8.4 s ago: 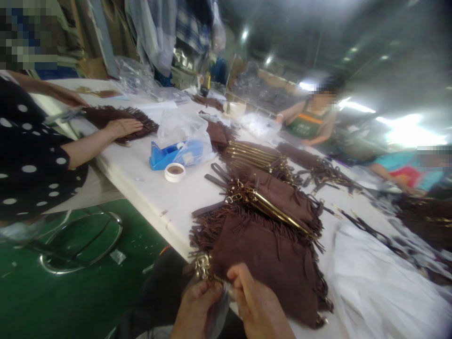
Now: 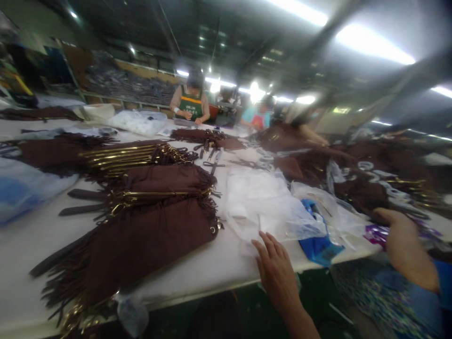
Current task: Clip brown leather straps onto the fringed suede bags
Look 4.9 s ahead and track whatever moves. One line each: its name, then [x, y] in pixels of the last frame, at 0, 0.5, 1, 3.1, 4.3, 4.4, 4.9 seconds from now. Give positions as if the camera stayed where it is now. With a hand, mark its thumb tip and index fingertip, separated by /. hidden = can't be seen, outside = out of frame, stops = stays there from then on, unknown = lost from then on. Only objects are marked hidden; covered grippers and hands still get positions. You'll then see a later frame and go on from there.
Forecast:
long translucent protective sleeve: hidden [158, 312] outside outside outside outside outside
right hand: [266, 256]/[255, 244] [180, 313]/[186, 331] unknown

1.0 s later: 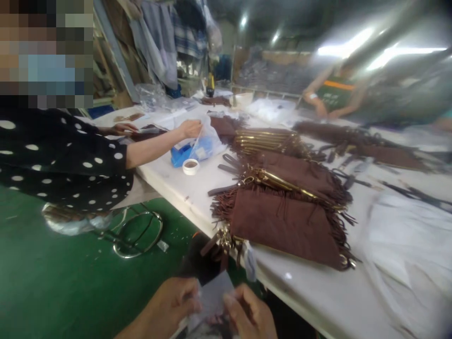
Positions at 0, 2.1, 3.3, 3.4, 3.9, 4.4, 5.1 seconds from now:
long translucent protective sleeve: [211, 301] [203, 280] [152, 300] [150, 301] [153, 308] [162, 296] [166, 296]
brown leather wrist strap: [222, 261] [229, 264] [200, 257] [201, 257] [189, 266] [192, 267] [197, 263]
left hand: [200, 304]/[192, 311] [213, 265]/[209, 270] [161, 293]/[157, 298] [160, 294]/[155, 298] [167, 286]/[160, 290] [172, 288]/[169, 291] [170, 293]/[164, 293]

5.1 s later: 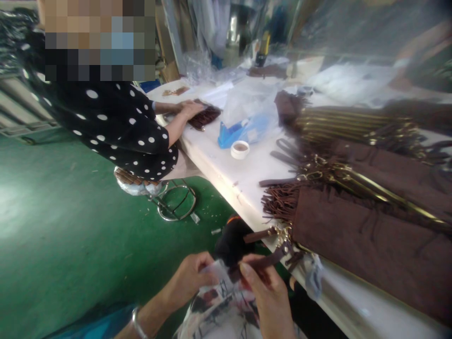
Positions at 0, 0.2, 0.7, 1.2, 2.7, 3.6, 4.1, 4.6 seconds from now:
long translucent protective sleeve: [215, 280] [217, 279] [216, 283] [220, 285] [254, 270] [262, 264] [268, 258] [275, 255]
brown leather wrist strap: [257, 265] [258, 263] [256, 261] [256, 260] [259, 264] [264, 261] [267, 260] [274, 256]
left hand: [220, 279]/[213, 275] [218, 279]/[213, 276] [216, 284]/[214, 281] [221, 287]/[215, 288] [265, 247]/[269, 264] [274, 238]/[279, 244] [278, 241]/[277, 251] [293, 238]/[283, 246]
right hand: [245, 266]/[244, 263] [243, 264]/[243, 260] [242, 262]/[243, 261] [242, 262]/[244, 258] [282, 249]/[272, 255] [283, 251]/[272, 258] [293, 250]/[284, 253] unknown

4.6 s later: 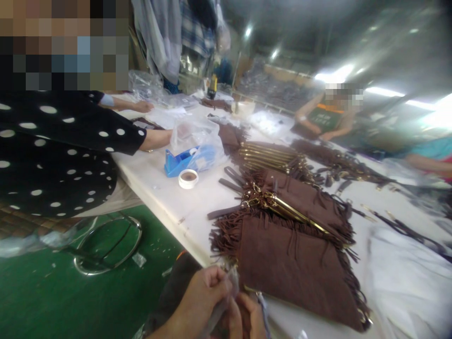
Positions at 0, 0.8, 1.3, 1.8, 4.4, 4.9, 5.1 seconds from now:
long translucent protective sleeve: [219, 309] [212, 313] [212, 319] [220, 316] hidden hidden hidden
brown leather wrist strap: [218, 312] [211, 318] [210, 323] [219, 321] hidden hidden hidden
left hand: [235, 282]/[229, 290] [230, 271]/[234, 285] [229, 284]/[226, 288] [225, 285]/[222, 292] unknown

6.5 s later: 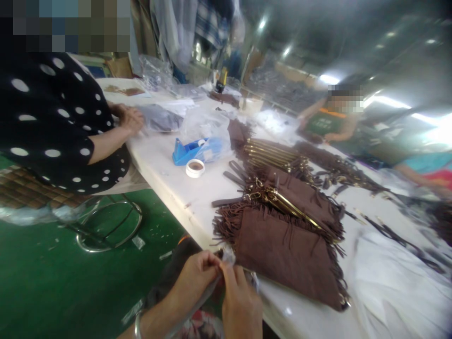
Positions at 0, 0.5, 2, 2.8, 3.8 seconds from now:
long translucent protective sleeve: [214, 287] [212, 293] [213, 312] stops
brown leather wrist strap: [213, 290] [211, 296] [212, 316] stops
left hand: [225, 270]/[221, 269] [224, 266]/[222, 274] [224, 278]/[225, 282] [227, 279]/[221, 285] [226, 278]/[223, 285]
right hand: [234, 280]/[222, 267] [231, 275]/[229, 268] [231, 273]/[226, 284] [232, 290]/[225, 291] [233, 285]/[225, 292]

